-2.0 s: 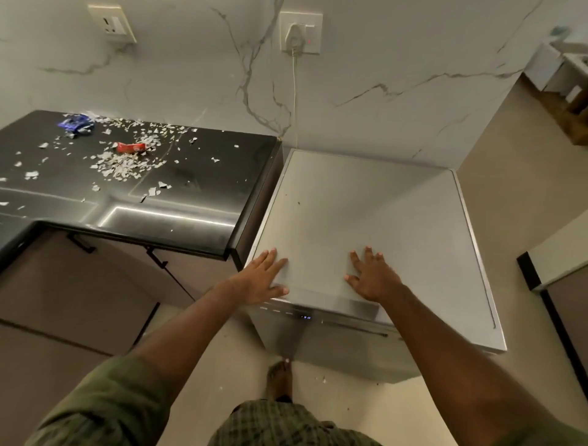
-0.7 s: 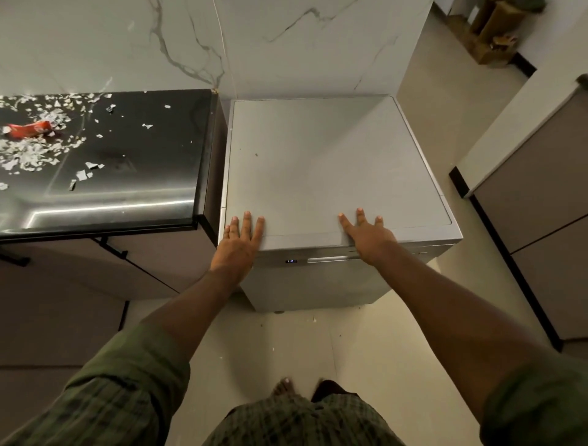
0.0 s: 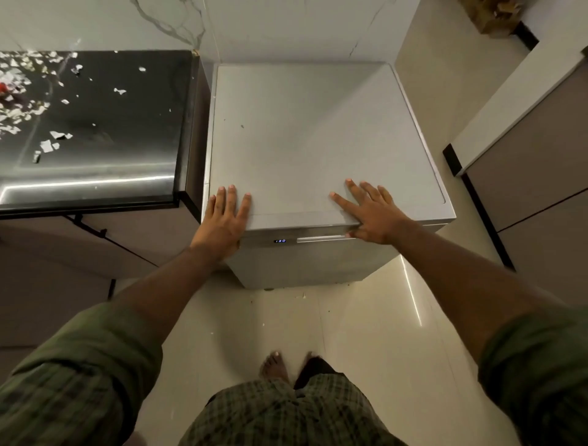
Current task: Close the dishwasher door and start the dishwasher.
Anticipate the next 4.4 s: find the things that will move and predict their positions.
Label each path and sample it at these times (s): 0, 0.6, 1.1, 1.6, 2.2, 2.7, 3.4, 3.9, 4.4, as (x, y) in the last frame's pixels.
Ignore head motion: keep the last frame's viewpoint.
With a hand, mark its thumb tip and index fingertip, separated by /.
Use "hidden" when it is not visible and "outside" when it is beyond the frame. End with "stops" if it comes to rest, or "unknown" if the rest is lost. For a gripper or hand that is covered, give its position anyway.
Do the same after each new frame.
left hand: (231, 247)/(243, 196) (273, 245)/(255, 186) (276, 211)/(265, 176) (276, 209)/(265, 175) (274, 209)/(264, 176) (274, 208)/(264, 176) (275, 209)/(265, 177) (273, 210)/(263, 179) (265, 211)/(264, 179)
right hand: (346, 234)/(335, 191) (393, 240)/(382, 189) (368, 208)/(373, 176) (369, 205)/(374, 175) (370, 206)/(374, 176) (370, 206)/(374, 176) (371, 207)/(374, 178) (346, 203)/(359, 176) (274, 210)/(292, 186)

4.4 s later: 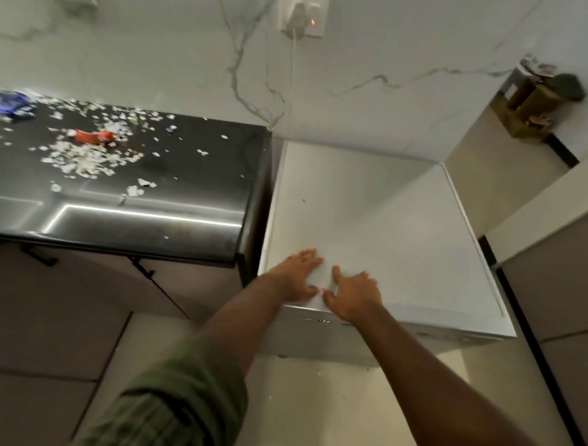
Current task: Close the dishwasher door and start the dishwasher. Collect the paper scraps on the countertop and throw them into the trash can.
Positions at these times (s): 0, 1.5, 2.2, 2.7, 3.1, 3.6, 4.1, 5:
red wrapper: (93, 137) (93, 137) (93, 137) (99, 135) (102, 147) (89, 138) (91, 137) (84, 132)
blue wrapper: (12, 102) (12, 102) (12, 102) (12, 102) (12, 102) (12, 102) (12, 105) (58, 123)
pile of white paper scraps: (90, 156) (90, 156) (73, 140) (94, 156) (78, 156) stops
left hand: (316, 287)/(318, 254) (120, 203)/(121, 198) (91, 155)/(93, 156) (88, 149)/(99, 147) (96, 138)/(105, 128) (56, 120)/(60, 119) (31, 117)/(27, 106) (40, 114)/(42, 110)
right hand: (325, 290)/(344, 266) (243, 162)/(261, 177) (96, 159)/(108, 158) (95, 172)/(109, 175) (81, 125)/(117, 129) (85, 125)/(82, 127) (92, 122)/(91, 126) (79, 125)/(76, 122)

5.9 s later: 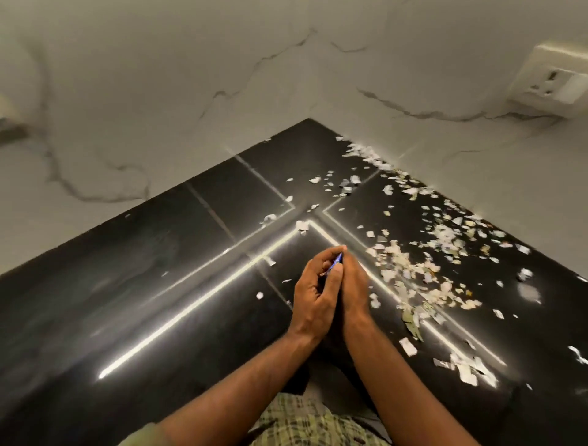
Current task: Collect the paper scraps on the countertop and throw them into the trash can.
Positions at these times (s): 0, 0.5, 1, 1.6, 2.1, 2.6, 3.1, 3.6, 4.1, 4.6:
blue wrapper: (334, 263) (221, 394) outside outside outside outside outside outside outside hidden
left hand: (336, 266)/(341, 249) (192, 355)/(203, 343) outside outside outside outside outside outside outside outside
right hand: (341, 257)/(326, 264) (192, 349)/(187, 360) outside outside outside outside outside outside outside outside

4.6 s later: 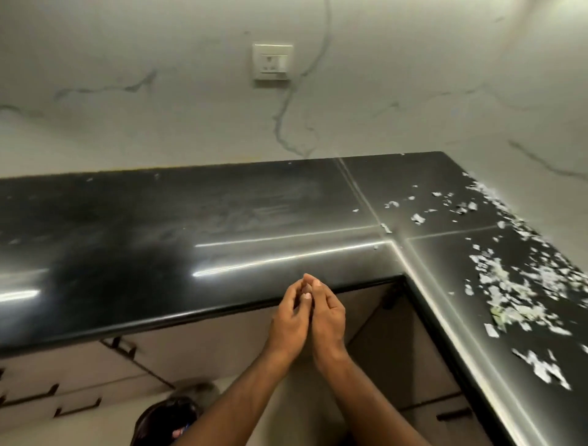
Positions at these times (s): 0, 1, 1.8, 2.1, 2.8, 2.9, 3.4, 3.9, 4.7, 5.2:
pile of white paper scraps: (514, 290) (514, 290) (514, 290) (514, 290) (530, 297) (536, 303) (536, 302) (528, 297) (538, 280) (541, 277)
left hand: (309, 294)/(310, 281) (393, 225)/(364, 210) (431, 206)/(436, 219) (397, 217)/(395, 221) (504, 297)/(489, 264) (517, 299)/(503, 268) (526, 290)/(525, 267) (476, 346)/(515, 370) (546, 323)/(566, 307) (547, 316)/(563, 302)
right hand: (311, 288)/(302, 281) (458, 285)/(470, 272) (406, 269)/(407, 255) (398, 258)/(398, 243) (573, 320)/(582, 311) outside (543, 317)/(580, 346) outside outside (574, 317)/(585, 312)

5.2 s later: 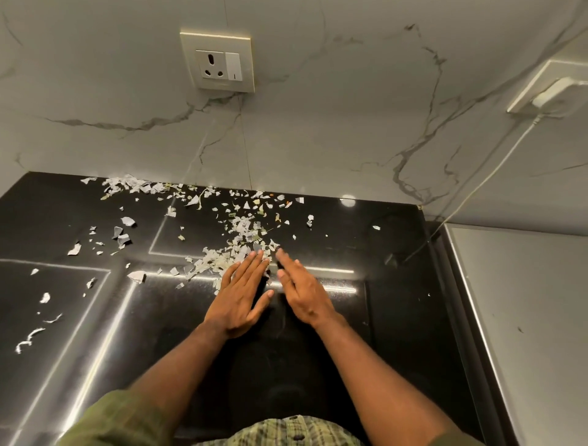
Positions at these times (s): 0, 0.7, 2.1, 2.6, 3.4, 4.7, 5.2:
pile of white paper scraps: (235, 252) (238, 255) (236, 259) (236, 255) (226, 261) (225, 256) (220, 264)
left hand: (269, 289)/(265, 257) (267, 289)/(242, 254) (212, 266)/(190, 244) (216, 266)/(207, 244) (211, 260)/(196, 242) (212, 258)/(198, 241) (35, 254)/outside
right hand: (280, 271)/(281, 249) (324, 274)/(350, 254) (254, 281)/(271, 255) (249, 250)/(278, 237) (311, 221)/(335, 212) (235, 252)/(242, 234) (237, 247)/(241, 234)

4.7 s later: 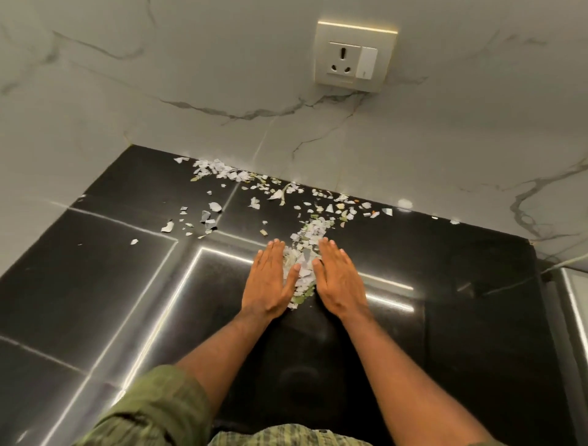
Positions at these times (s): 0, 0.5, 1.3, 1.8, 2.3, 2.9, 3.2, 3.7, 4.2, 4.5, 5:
left hand: (297, 263)/(281, 240) (136, 228)/(96, 243) (243, 222)/(242, 203) (206, 177)/(177, 173) (263, 195)/(274, 195) (217, 163)/(186, 156) (250, 192)/(243, 176) (269, 209)/(276, 204) stops
right hand: (318, 260)/(324, 240) (322, 255)/(323, 240) (329, 233)/(334, 221) (328, 233)/(335, 222) (327, 233)/(334, 223) (328, 234)/(334, 222) (328, 233)/(333, 221) (341, 227)/(350, 215) (320, 217)/(328, 203) (311, 245)/(310, 226) (317, 196)/(325, 189)

